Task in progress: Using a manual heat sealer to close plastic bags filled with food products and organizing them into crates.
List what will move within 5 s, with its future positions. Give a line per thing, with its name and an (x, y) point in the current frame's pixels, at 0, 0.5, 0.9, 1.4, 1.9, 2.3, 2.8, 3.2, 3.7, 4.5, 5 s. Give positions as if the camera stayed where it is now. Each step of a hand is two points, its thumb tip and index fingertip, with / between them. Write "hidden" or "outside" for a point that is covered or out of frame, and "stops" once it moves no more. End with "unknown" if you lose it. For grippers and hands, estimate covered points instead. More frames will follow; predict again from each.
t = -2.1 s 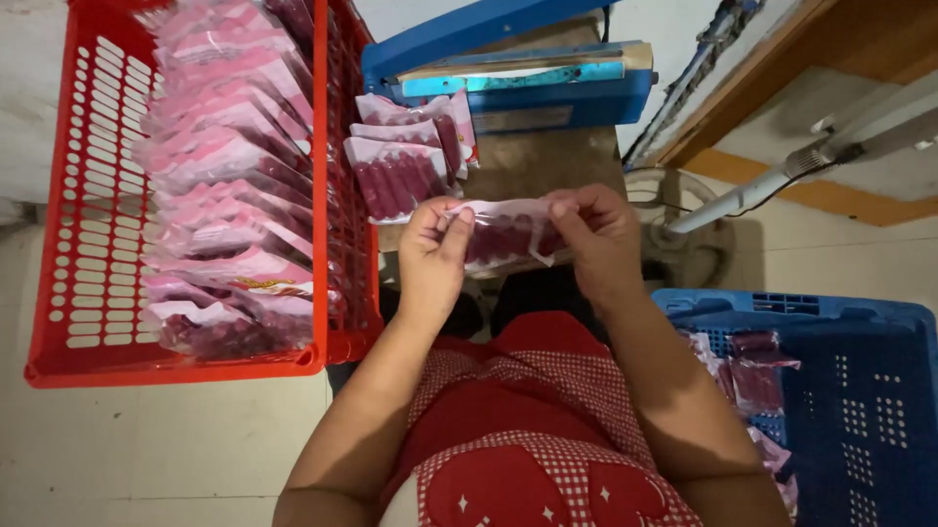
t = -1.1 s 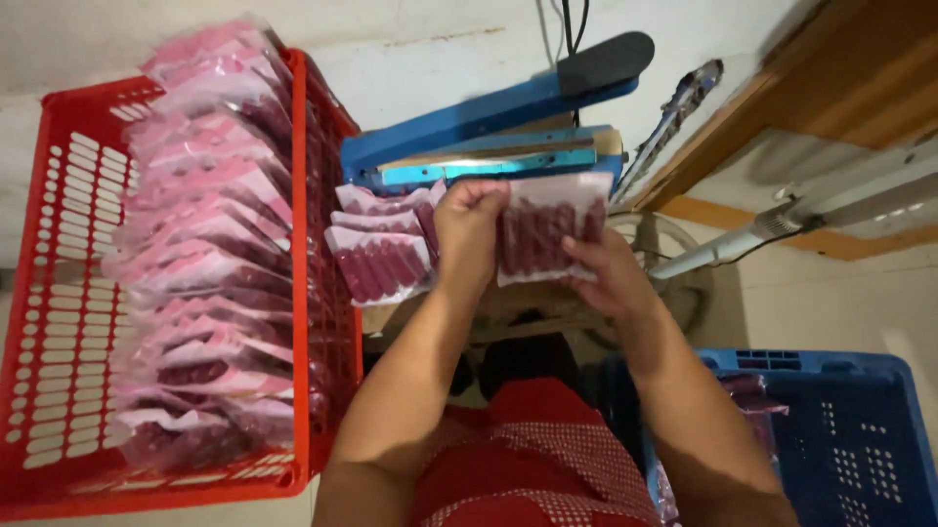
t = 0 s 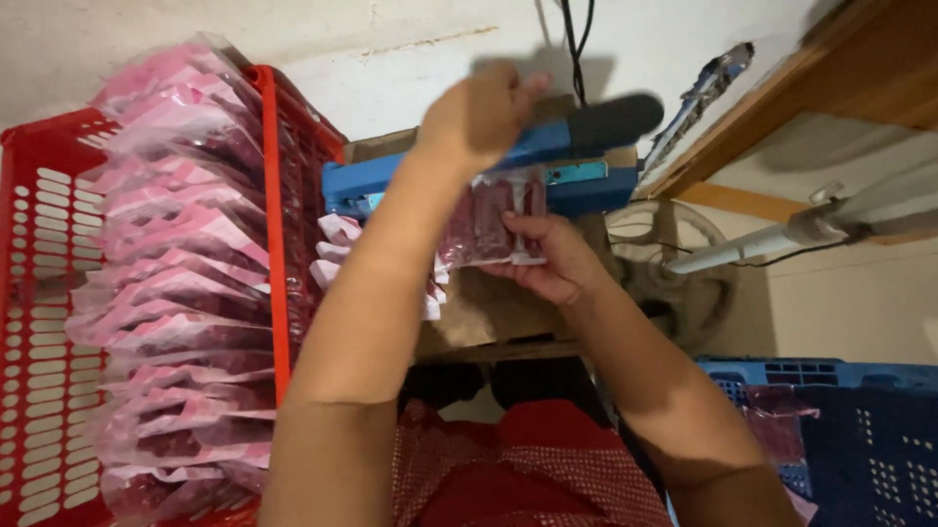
pink bag of sausages: (491, 217) (495, 221) (490, 223) (485, 219) (493, 224) (501, 221) (488, 218) (494, 241) (522, 297) stops
pink bag of sausages: (330, 266) (330, 266) (330, 266) (330, 266) (330, 266) (330, 266) (330, 266) (330, 266) (330, 266) (379, 301) (418, 347)
left hand: (543, 75)/(522, 98) (538, 101)/(517, 119) (549, 87)/(518, 118) (531, 47)/(502, 88) (532, 101)/(513, 116) (538, 88)/(521, 111) (483, 0)/(477, 29) (384, 259)/(385, 255) (469, 412)/(464, 391) (458, 416)/(457, 397) (422, 391)/(367, 358)
right hand: (503, 222)/(492, 201) (512, 219)/(494, 204) (499, 206)/(490, 209) (495, 207)/(491, 209) (494, 219)/(490, 208) (495, 214)/(492, 206) (497, 218)/(493, 207) (490, 245)/(500, 226) (428, 272)/(431, 253) (412, 288)/(422, 279) (452, 319)/(458, 277)

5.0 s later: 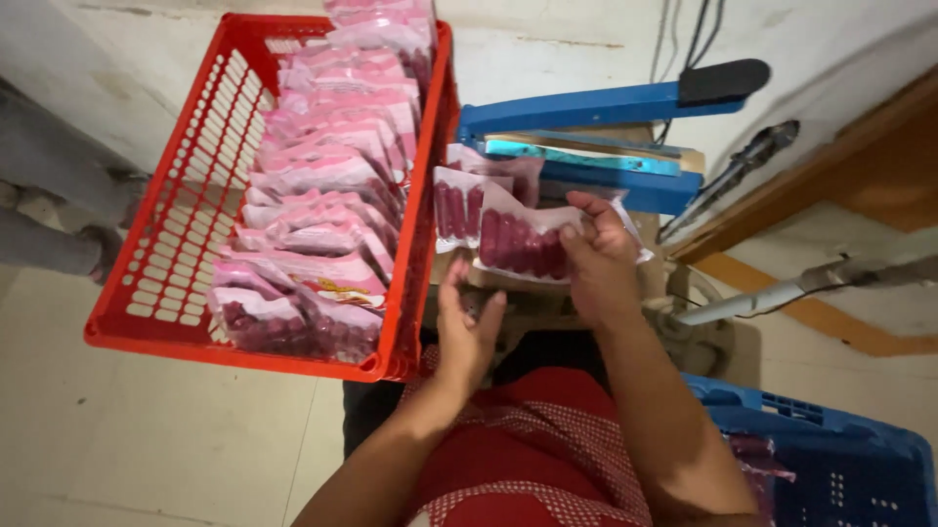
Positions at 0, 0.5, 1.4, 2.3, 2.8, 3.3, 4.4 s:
blue manual heat sealer: (586, 135) (586, 135) (586, 135) (605, 115) (587, 146) (597, 135) (595, 140)
pink bag of sausages: (526, 239) (586, 269) (634, 210) (587, 168) (593, 176) (584, 180) (585, 182)
left hand: (502, 291)/(458, 259) (563, 256)/(556, 239) (576, 175)/(579, 184) (666, 28)/(634, 54) (650, 93)/(622, 109) (664, 86)/(629, 110) (670, 74)/(628, 114)
right hand: (556, 226)/(569, 196) (647, 238)/(649, 236) (638, 196)/(639, 190) (595, 171)/(585, 170) (599, 164)/(590, 175) (593, 162)/(583, 176) (596, 175)/(582, 174)

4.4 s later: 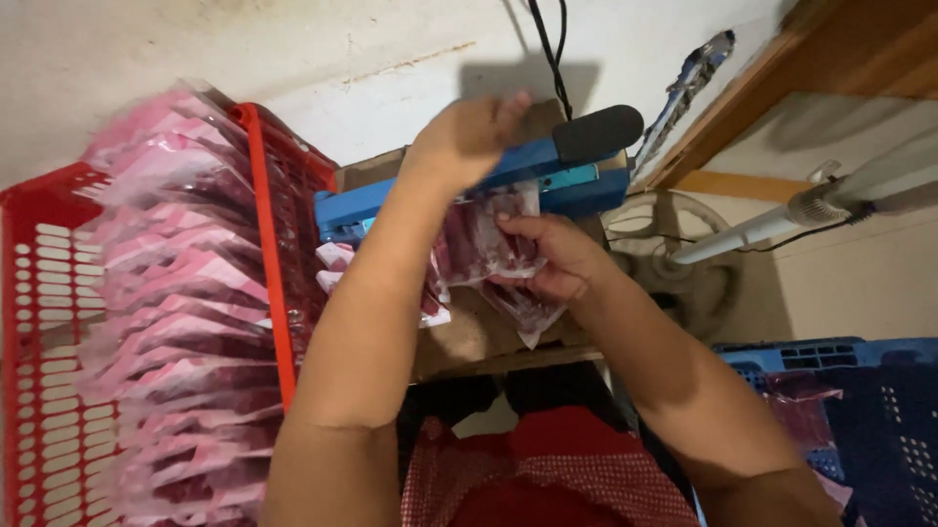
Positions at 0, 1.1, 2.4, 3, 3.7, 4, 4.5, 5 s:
pink bag of sausages: (488, 234) (509, 297) (527, 322) stops
pink bag of sausages: (334, 284) (334, 284) (440, 333) (478, 315) (524, 321) (527, 298) (480, 240) (464, 238)
left hand: (528, 90)/(507, 136) (354, 172)/(347, 177) (397, 291)/(379, 275) (431, 274)/(423, 270) (490, 264)/(468, 257) (458, 241)/(461, 249) (432, 229)/(421, 218) (411, 122)/(394, 116)
right hand: (499, 221)/(487, 217) (509, 255)/(502, 220) (502, 244)/(546, 203) (586, 218)/(613, 178) (523, 339)/(529, 297) (537, 297)/(530, 271) (484, 234)/(483, 220) (470, 228)/(469, 213)

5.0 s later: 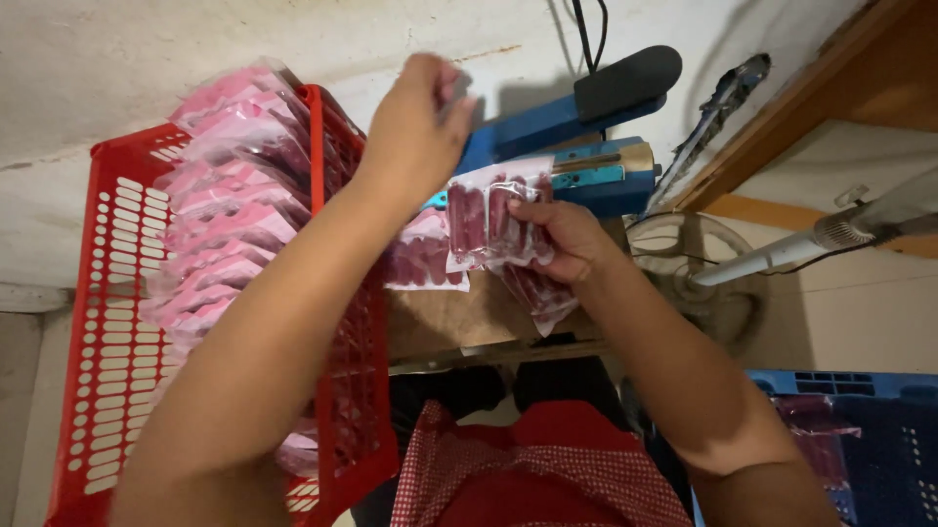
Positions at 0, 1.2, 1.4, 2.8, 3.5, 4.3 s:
blue manual heat sealer: (528, 151) (515, 171) (517, 166) (516, 168) (513, 159) (513, 159)
pink bag of sausages: (500, 217) (512, 224) (508, 222) (511, 224) (499, 222) (529, 283)
left hand: (469, 97)/(454, 91) (544, 117)/(527, 134) (543, 96)/(524, 130) (540, 83)/(524, 121) (394, 41)/(395, 34) (425, 270)/(363, 261)
right hand: (507, 209)/(507, 196) (507, 215)/(505, 210) (504, 211)/(503, 207) (508, 210)/(506, 205) (508, 216)/(511, 206) (545, 260)/(555, 201)

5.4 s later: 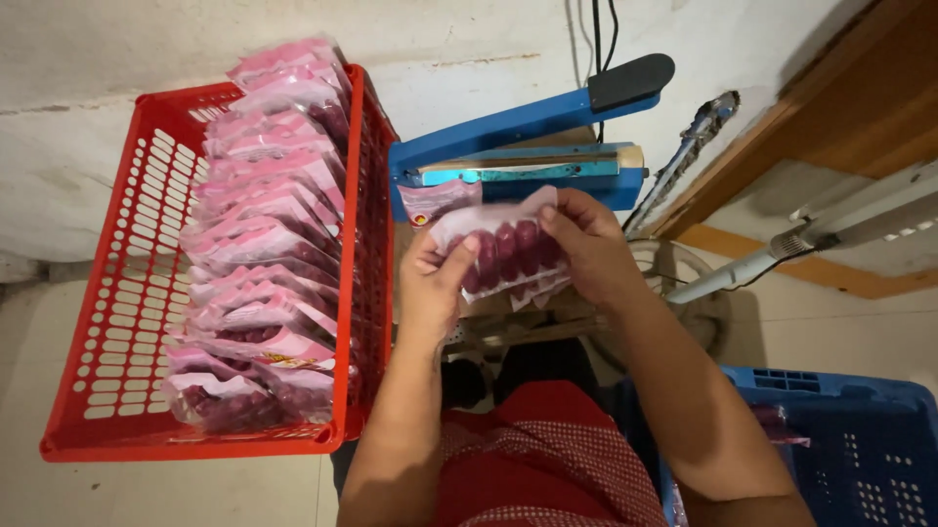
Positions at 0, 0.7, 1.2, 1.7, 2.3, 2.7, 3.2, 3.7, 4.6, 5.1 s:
pink bag of sausages: (503, 246) (607, 267) (565, 197) (542, 190) (548, 203) (545, 202) (545, 194) (546, 202) (543, 188) (543, 188)
left hand: (486, 234)/(471, 216) (567, 242)/(567, 243) (510, 167)/(510, 166) (548, 38)/(528, 31) (586, 97)/(568, 111) (586, 98)/(567, 119) (598, 77)/(572, 94) (592, 97)/(567, 114) (484, 168)/(468, 162) (468, 196)/(463, 200)
right hand: (544, 212)/(533, 207) (589, 303)/(584, 262) (567, 191)/(559, 184) (555, 194)/(545, 189) (557, 194)/(537, 190) (554, 183)/(537, 198) (555, 181)/(539, 195) (557, 183)/(539, 197) (555, 180)/(542, 188) (553, 179)/(544, 188)

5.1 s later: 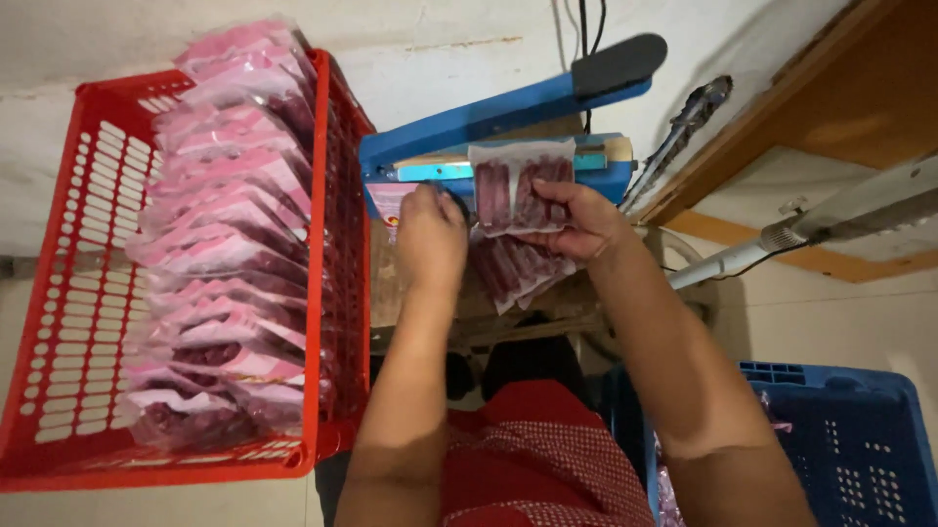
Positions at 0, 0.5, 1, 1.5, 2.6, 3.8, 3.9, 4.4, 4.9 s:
blue manual heat sealer: (503, 142) (503, 142) (503, 142) (503, 142) (503, 142) (503, 142) (506, 136) (502, 166) (504, 151)
pink bag of sausages: (522, 187) (463, 227) (467, 223) (473, 218) stops
pink bag of sausages: (399, 206) (375, 257) (460, 249) (507, 249) (556, 241) (503, 191) (505, 192) (516, 204) (511, 198)
left hand: (442, 196)/(437, 201) (332, 231)/(334, 242) (375, 223)/(394, 224) (475, 232)/(464, 211) (519, 223)/(509, 213) (524, 31)/(501, 66) (546, 39)/(519, 75) (556, 96)/(537, 112) (557, 82)/(534, 108)
right hand: (533, 178)/(524, 186) (452, 238)/(471, 198) (471, 249)/(469, 212) (558, 188)/(544, 196) (558, 254)/(559, 229) (518, 189)/(509, 187) (519, 190)/(508, 186) (521, 189)/(515, 192) (521, 184)/(515, 192)

